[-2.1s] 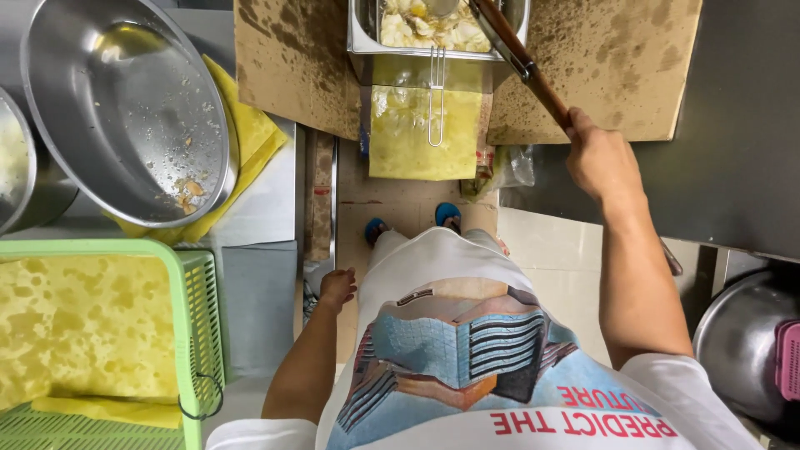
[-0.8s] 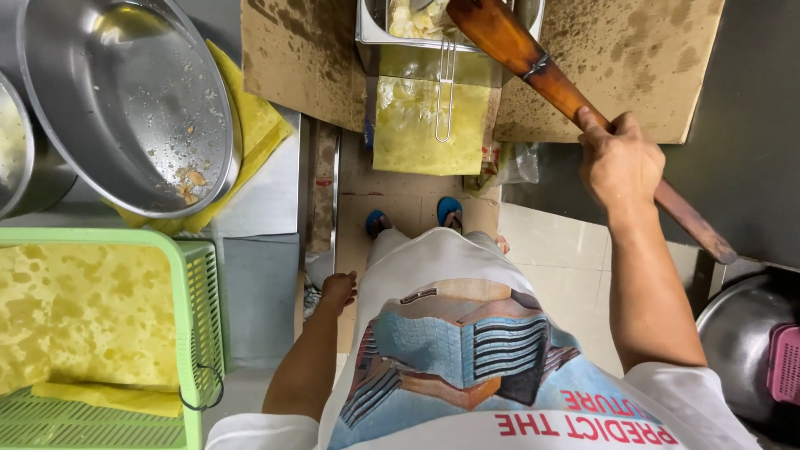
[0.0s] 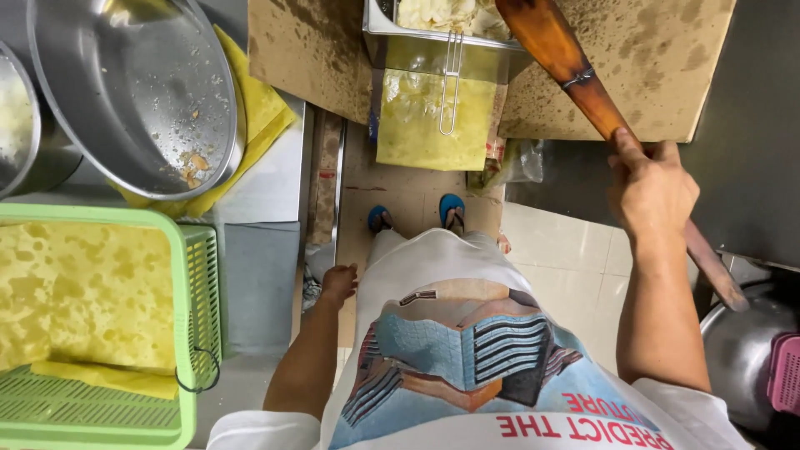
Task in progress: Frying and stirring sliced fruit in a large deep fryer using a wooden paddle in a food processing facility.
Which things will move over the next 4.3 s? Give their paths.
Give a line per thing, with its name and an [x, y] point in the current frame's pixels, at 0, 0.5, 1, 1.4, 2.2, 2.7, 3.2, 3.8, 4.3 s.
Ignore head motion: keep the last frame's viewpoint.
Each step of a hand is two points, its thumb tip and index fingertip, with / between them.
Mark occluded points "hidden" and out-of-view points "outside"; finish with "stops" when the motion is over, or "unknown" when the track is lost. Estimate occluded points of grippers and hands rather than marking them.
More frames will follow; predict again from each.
long wooden paddle with attached metal scoop: [596, 106] [568, 98] [549, 124] [534, 161] [232, 153] [194, 190] hidden hidden hidden
left hand: [355, 265]/[356, 270] [347, 260]/[348, 266] [338, 259]/[341, 269] [344, 242]/[339, 237] [340, 330]/[337, 320] [320, 430]/[318, 418] outside outside outside
right hand: [616, 161]/[618, 132] [585, 152]/[593, 130] [566, 183]/[576, 155] [539, 209]/[542, 197] [294, 175]/[267, 153] [305, 203]/[289, 194] [399, 361]/[396, 338] outside outside

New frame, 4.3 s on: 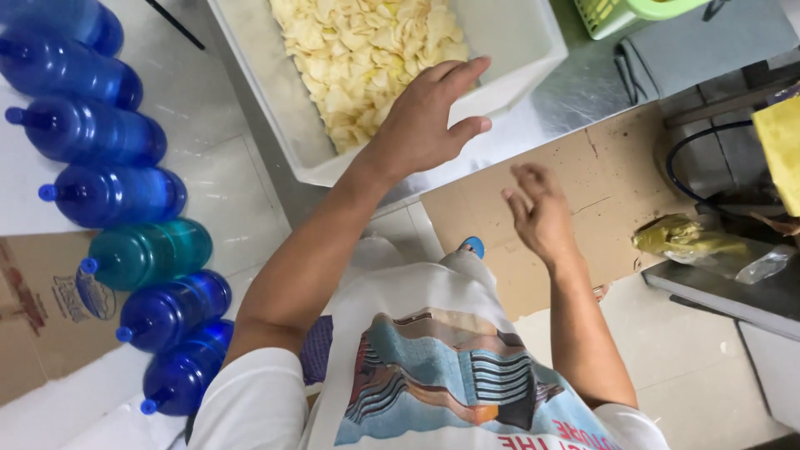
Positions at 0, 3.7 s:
left hand: [486, 123]/[487, 61] [218, 79]/[222, 73]

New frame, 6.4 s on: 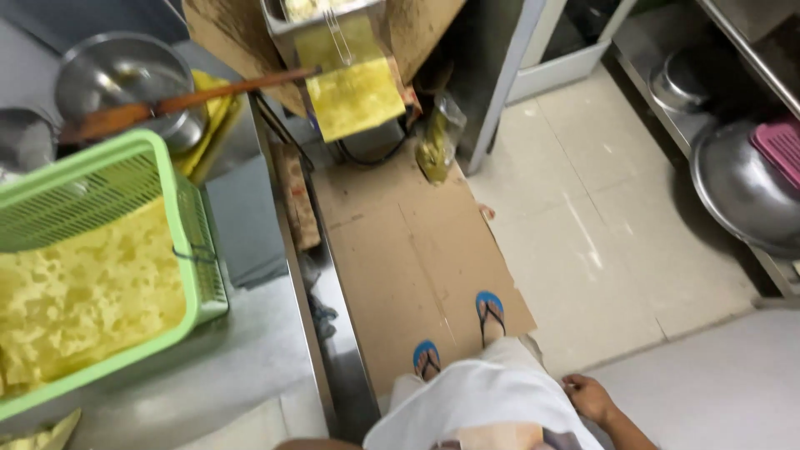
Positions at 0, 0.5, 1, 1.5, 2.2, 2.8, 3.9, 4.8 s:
long wooden paddle with attached metal scoop: [175, 104] [175, 104] [175, 104] [175, 104] hidden hidden [187, 125] outside
right hand: [559, 382]/[560, 382] [579, 324]/[579, 329] [564, 285]/[563, 285] [590, 310]/[590, 314] [515, 254]/[517, 251] [494, 279]/[496, 277] [235, 89]/[223, 86] outside

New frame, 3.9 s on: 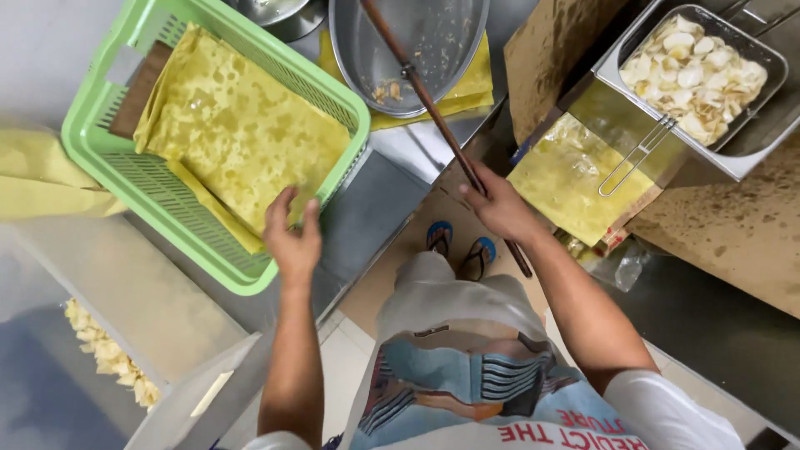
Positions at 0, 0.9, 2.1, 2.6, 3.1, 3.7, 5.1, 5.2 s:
long wooden paddle with attached metal scoop: [421, 93] [748, 272] [796, 251] [783, 242] [779, 237] [753, 242] [762, 237] [757, 228]
left hand: [312, 202]/[292, 189] [394, 102]/[394, 80] [453, 124]/[435, 93] [453, 151]/[434, 107] [458, 150]/[439, 107] [522, 197]/[518, 174] [423, 268]/[425, 270] [428, 260]/[428, 262]
right hand: [462, 188]/[462, 160] [722, 368]/[758, 348] outside [798, 337]/outside [797, 336]/outside [783, 337]/outside [798, 337]/outside [789, 319]/outside

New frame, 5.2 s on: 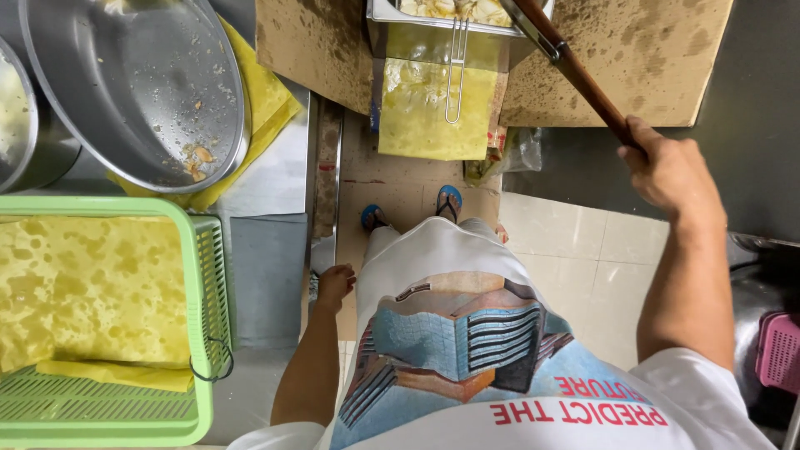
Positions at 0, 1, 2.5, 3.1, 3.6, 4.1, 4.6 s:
long wooden paddle with attached metal scoop: [576, 74] [612, 78] [576, 104] [568, 96] [563, 73] [560, 58] [572, 75]
left hand: [351, 266]/[353, 266] [368, 259]/[367, 251] [449, 167]/[450, 155] [451, 171]/[452, 156] [456, 171]/[455, 157] [457, 173]/[457, 153] [454, 173]/[452, 164]
right hand: [628, 150]/[630, 119] [654, 170]/[660, 134] [616, 198]/[624, 162] [602, 190]/[608, 152] [614, 164]/[616, 124] [603, 150]/[601, 117] [606, 174]/[611, 134]

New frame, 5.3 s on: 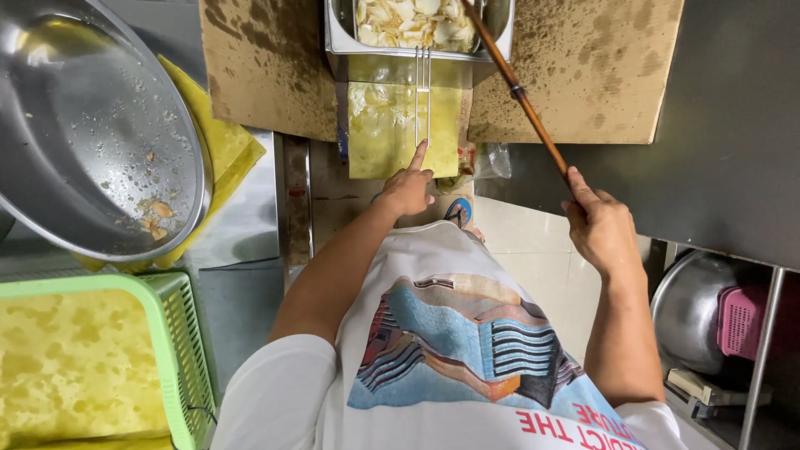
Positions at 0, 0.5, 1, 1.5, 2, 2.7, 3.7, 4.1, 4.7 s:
long wooden paddle with attached metal scoop: [530, 114] [525, 111] [533, 110] [534, 103] [542, 103] [544, 129] [533, 121] [524, 124] [524, 121]
right hand: [569, 206]/[570, 173] [562, 201]/[564, 168] [567, 205]/[572, 170] [562, 196]/[567, 162] [571, 198]/[577, 164] [585, 219]/[588, 186] [577, 213]/[579, 176] [572, 214]/[574, 179] [568, 211]/[569, 174]

